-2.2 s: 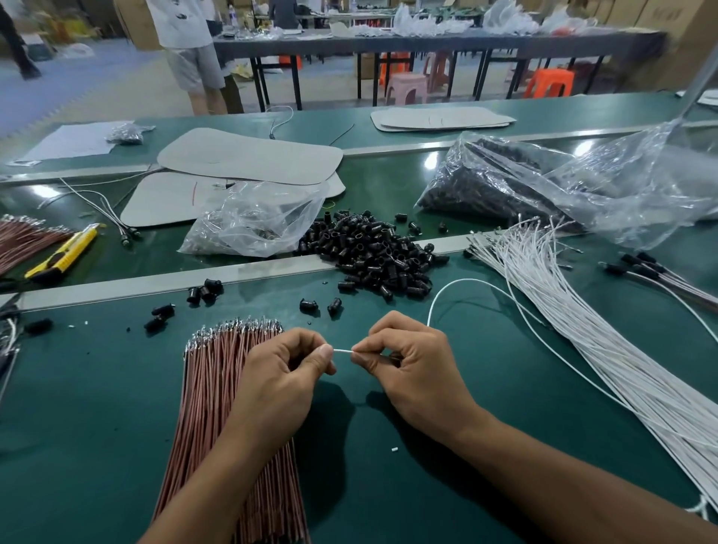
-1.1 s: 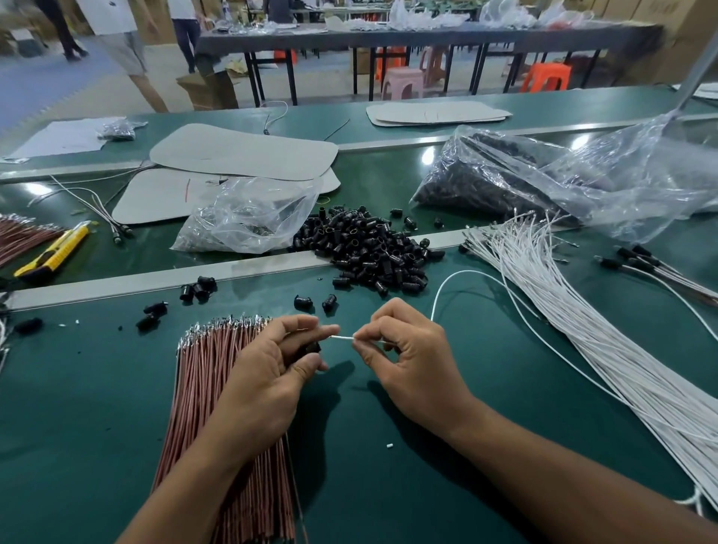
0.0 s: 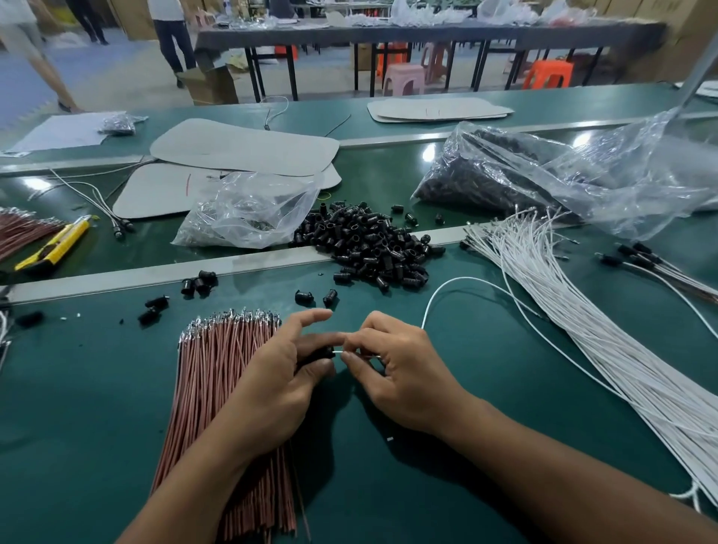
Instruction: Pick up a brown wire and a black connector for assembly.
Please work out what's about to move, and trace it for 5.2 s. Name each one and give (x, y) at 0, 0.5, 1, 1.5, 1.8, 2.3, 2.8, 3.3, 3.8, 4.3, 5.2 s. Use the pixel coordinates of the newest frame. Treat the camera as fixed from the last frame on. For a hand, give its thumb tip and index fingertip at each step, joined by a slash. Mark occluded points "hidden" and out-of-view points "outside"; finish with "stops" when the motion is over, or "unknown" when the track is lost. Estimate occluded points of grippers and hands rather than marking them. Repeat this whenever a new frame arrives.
black connector: (322, 353) (327, 353) (333, 356) (336, 353) (340, 354) (340, 352) (340, 350) (343, 352) (341, 346) (337, 341) (342, 334)
left hand: (327, 365)/(336, 314) (331, 365)/(337, 351) (331, 360)/(344, 350) (333, 359)/(342, 345) (338, 360)/(350, 346) (335, 356)/(346, 345) (341, 357)/(344, 335) (346, 363)/(344, 347) (347, 359)/(346, 340) (341, 352)/(335, 332) (338, 354)/(338, 330)
right hand: (345, 347)/(347, 351) (345, 350)/(346, 354) (346, 350)/(345, 355) (347, 346)/(348, 349) (350, 345)/(348, 351) (351, 345)/(348, 350) (353, 342)/(350, 348) (351, 346)/(348, 353) (351, 341)/(350, 347) (352, 338)/(352, 342) (358, 335)/(356, 340)

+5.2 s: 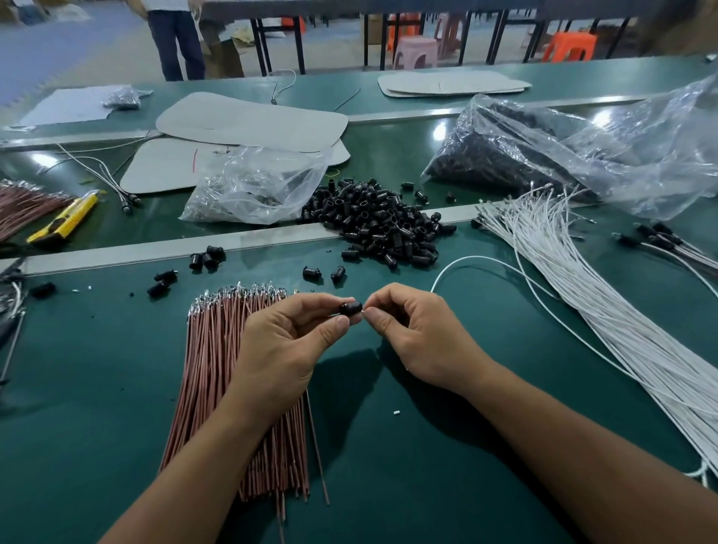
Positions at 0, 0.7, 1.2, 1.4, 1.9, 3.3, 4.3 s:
white wire: (489, 258) (486, 261) (503, 245) (497, 230) (497, 222) (564, 342) (541, 326)
black connector: (350, 308) (356, 323) (346, 295) (342, 287) hidden (351, 287) (351, 287)
black connector: hidden hidden hidden hidden hidden (337, 254) (349, 301)
left hand: (346, 328)/(346, 305) (350, 335)/(353, 314) (350, 281)/(352, 279) (361, 286)/(361, 271) (375, 283)/(377, 284) (357, 251)/(358, 252) (360, 314)/(363, 294)
right hand: (366, 311)/(364, 316) (367, 320)/(363, 325) (383, 291)/(385, 298) (391, 276)/(392, 283) (387, 276)/(383, 280) (388, 281)/(402, 285) (379, 292)/(373, 292)

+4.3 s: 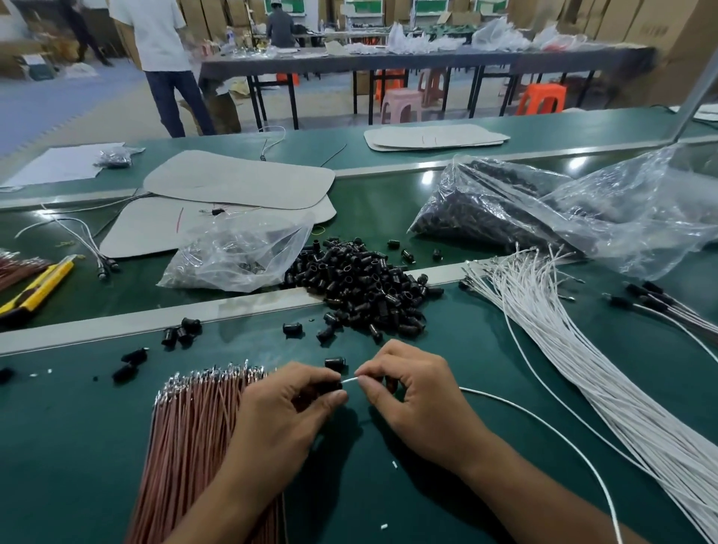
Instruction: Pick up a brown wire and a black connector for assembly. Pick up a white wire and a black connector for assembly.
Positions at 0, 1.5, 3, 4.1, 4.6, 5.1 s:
white wire: (538, 418) (535, 425) (307, 331) (340, 362) stops
black connector: (329, 387) (343, 386) (287, 360) (307, 384) (307, 385) (314, 391)
brown wire: hidden hidden hidden (417, 364) (421, 358) (437, 348)
left hand: (342, 401)/(345, 379) (331, 392)/(343, 369) (282, 370)/(299, 370) (313, 399)/(321, 378) (313, 398)/(322, 379) (318, 400)/(334, 386)
right hand: (361, 374)/(356, 375) (353, 390)/(335, 362) outside (362, 359)/(363, 359) (365, 357)/(365, 359) (373, 364)/(352, 366)

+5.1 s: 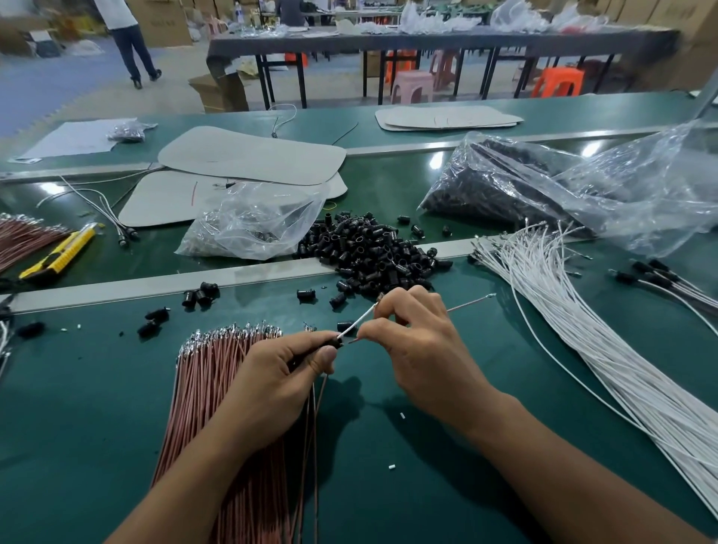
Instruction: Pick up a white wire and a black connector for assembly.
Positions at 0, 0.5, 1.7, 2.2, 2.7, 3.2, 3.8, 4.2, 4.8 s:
white wire: (358, 321) (362, 321) (370, 337) (370, 344) (368, 338) (332, 299) (362, 338) (364, 335) (360, 330)
black connector: (331, 344) (332, 345) (336, 349) (338, 357) (340, 356) (313, 327) (328, 350) (328, 350) (322, 347)
brown wire: (447, 311) (439, 333) (435, 331) (433, 330) (433, 330) (430, 325) (436, 323) (433, 336) (448, 341)
left hand: (334, 353)/(349, 341) (337, 357)/(351, 334) (332, 358)/(352, 348) (337, 364)/(355, 351) (338, 360)/(353, 353) (318, 337)/(324, 337) (323, 361)/(340, 352) (339, 357)/(341, 362) (336, 353)/(330, 368)
right hand: (385, 326)/(365, 326) (351, 343)/(348, 341) (352, 347)/(352, 350) (353, 352)/(349, 353) (354, 348)/(352, 351) (363, 344)/(365, 351) (371, 349)/(369, 355) (355, 357)/(350, 365) (361, 357)/(362, 360)

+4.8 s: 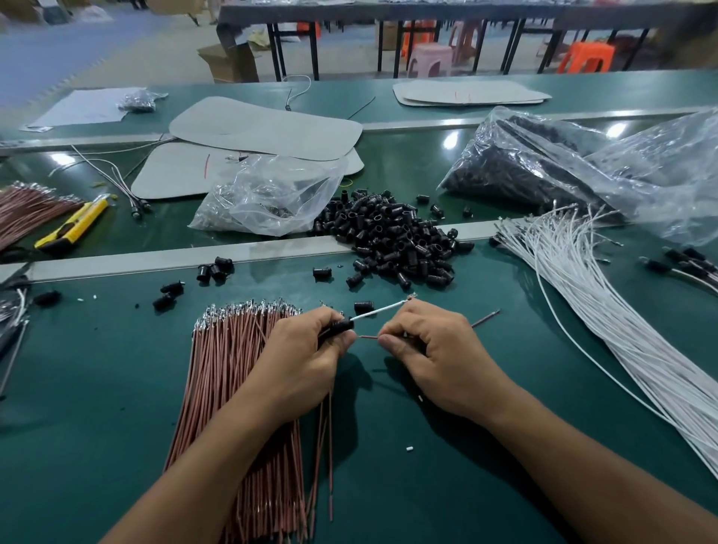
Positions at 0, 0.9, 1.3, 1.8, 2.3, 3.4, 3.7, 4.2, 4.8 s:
white wire: (379, 311) (385, 311) (384, 312) (385, 316) (393, 315) (391, 318) (393, 318) (390, 316) (392, 307)
black connector: (340, 326) (351, 330) (353, 333) (353, 337) (357, 337) (360, 338) (360, 338) (360, 335) (365, 334)
brown wire: (471, 325) (469, 320) (466, 322) (459, 324) (466, 319) (455, 321) (455, 319) (460, 315) (461, 315)
left hand: (353, 333)/(348, 348) (356, 336)/(364, 334) (357, 340)/(367, 334) (357, 342)/(373, 334) (356, 345)/(374, 322) (357, 344)/(373, 344) (354, 339)/(366, 354) (354, 338)/(362, 355) (359, 337)/(369, 322)
right hand: (379, 338)/(380, 342) (380, 324)/(376, 322) (379, 325)/(377, 329) (373, 333)/(372, 334) (374, 327)/(376, 328) (373, 333)/(373, 339) (373, 335)/(373, 340) (375, 332)/(373, 335) (374, 328)/(379, 339)

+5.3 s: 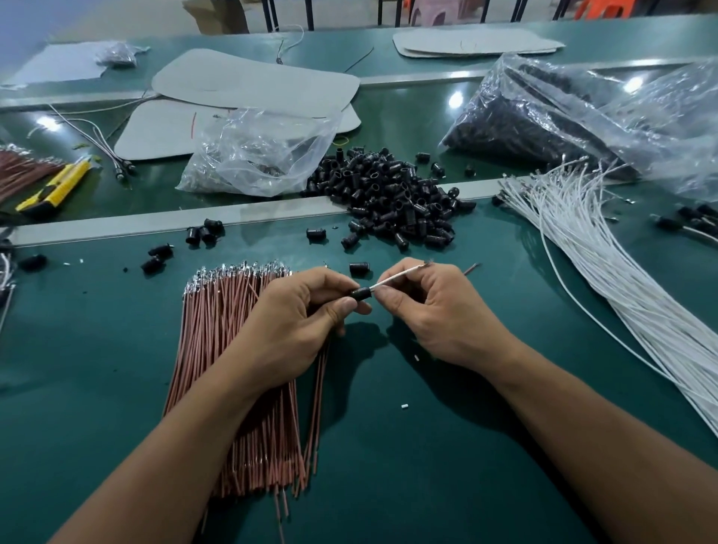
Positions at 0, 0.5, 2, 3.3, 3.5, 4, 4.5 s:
white wire: (396, 276) (396, 270) (374, 293) (353, 299) (351, 300) (348, 307) (144, 427)
brown wire: (464, 273) (462, 273) (475, 303) (472, 303) (474, 304) (481, 302) (475, 304)
left hand: (351, 307)/(360, 294) (356, 306)/(369, 285) (343, 300)/(358, 289) (347, 299)/(355, 294) (352, 291)/(356, 293) (338, 279)/(341, 286) (354, 304)/(350, 306)
right hand: (375, 290)/(376, 302) (372, 288)/(371, 300) (378, 295)/(384, 299) (363, 301)/(359, 289) (365, 299)/(361, 289) (372, 299)/(365, 291) (370, 305)/(361, 298)

